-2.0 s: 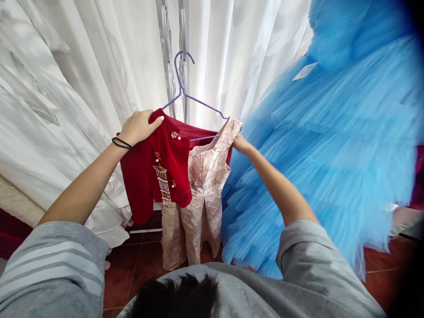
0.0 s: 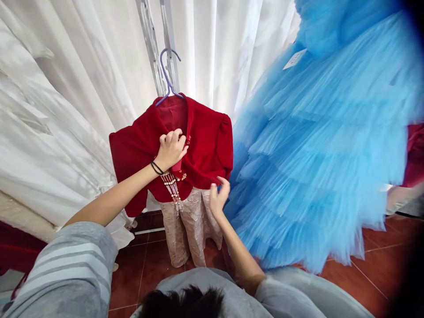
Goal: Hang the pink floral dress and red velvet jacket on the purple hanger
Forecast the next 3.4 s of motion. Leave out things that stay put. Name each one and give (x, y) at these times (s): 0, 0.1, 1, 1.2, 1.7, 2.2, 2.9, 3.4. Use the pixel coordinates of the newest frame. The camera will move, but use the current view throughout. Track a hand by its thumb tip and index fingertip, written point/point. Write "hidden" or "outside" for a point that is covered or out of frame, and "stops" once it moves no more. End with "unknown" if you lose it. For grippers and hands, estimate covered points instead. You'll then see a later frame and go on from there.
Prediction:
left hand: (186, 146)/(188, 139) (182, 146)/(186, 141) (173, 139)/(177, 142) (166, 142)/(174, 143) (159, 110)/(160, 110) (157, 111)/(156, 109) (174, 120)/(176, 119) (167, 124)/(176, 121)
right hand: (211, 180)/(210, 172) (222, 177)/(216, 179) (197, 195)/(199, 203) (192, 192)/(195, 196) (190, 132)/(191, 131) unknown

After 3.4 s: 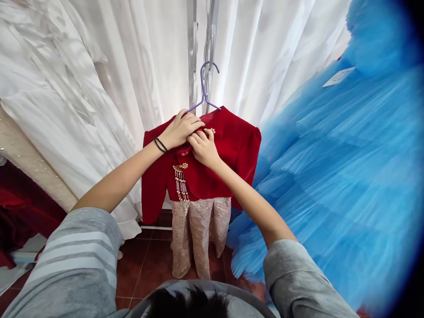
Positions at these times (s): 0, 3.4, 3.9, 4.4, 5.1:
red velvet jacket: (200, 161) hidden hidden (205, 294) (205, 294)
pink floral dress: (200, 228) (199, 195) (199, 191) (201, 197) (203, 199)
left hand: (194, 128)/(204, 127) (172, 196)/(170, 195) (160, 178)/(154, 169) (160, 125)/(157, 130) (142, 134)/(144, 144)

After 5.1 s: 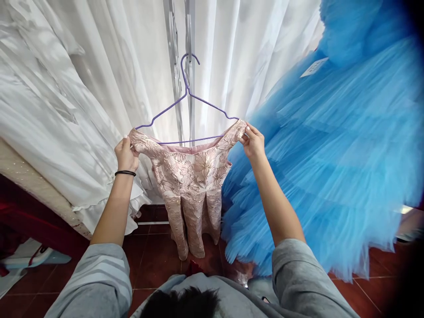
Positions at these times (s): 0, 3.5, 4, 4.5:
pink floral dress: (193, 190) (177, 203) (191, 192) (200, 184)
left hand: (128, 130)/(131, 140) (134, 143)/(128, 135) unknown
right hand: (243, 125)/(244, 123) (225, 156)/(221, 148) (248, 136)/(242, 135) (232, 128)/(232, 123)

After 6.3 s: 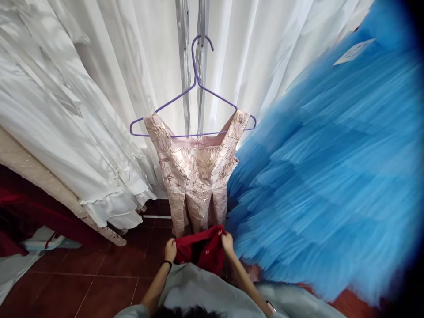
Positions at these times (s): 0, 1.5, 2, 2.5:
red velvet jacket: (201, 250) (90, 292) (108, 154) (161, 147)
left hand: (182, 238)/(184, 242) (116, 253)/(123, 227) (65, 125)/(69, 136) (186, 110)/(179, 126)
right hand: (218, 225)/(221, 233) (144, 234)/(140, 233) (124, 104)/(125, 105) (156, 72)/(174, 83)

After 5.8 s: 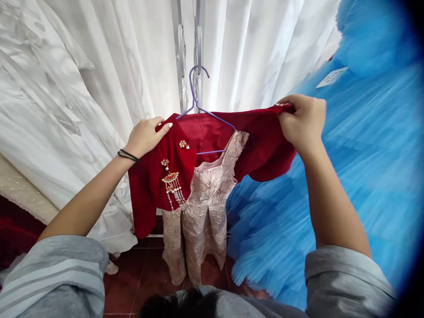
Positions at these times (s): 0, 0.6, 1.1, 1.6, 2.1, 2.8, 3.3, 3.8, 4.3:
red velvet jacket: (195, 150) (195, 167) (195, 159) (193, 161) (198, 160) (189, 167) (190, 165) (192, 167) (193, 172)
left hand: (170, 125)/(166, 128) (178, 138)/(172, 122) (197, 123)/(193, 124) (202, 163)/(196, 153) (191, 135)/(189, 142) (184, 122)/(182, 119) (169, 111)/(171, 113) (186, 158)/(190, 157) (197, 137)/(194, 138)
right hand: (272, 118)/(269, 113) (203, 173)/(204, 171) (213, 154)/(218, 165) (219, 177)/(221, 167) (265, 146)/(264, 154) (217, 99)/(223, 111) (216, 105)/(218, 106) (198, 165)/(208, 160) (181, 160)/(187, 165)

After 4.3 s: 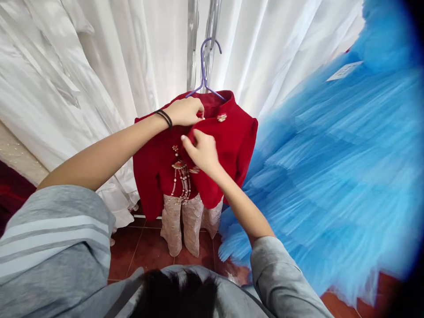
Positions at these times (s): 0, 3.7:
red velvet jacket: (197, 152) (191, 268)
left hand: (202, 121)/(199, 121) (139, 137)/(129, 121)
right hand: (186, 141)/(191, 147) (228, 168)/(228, 165)

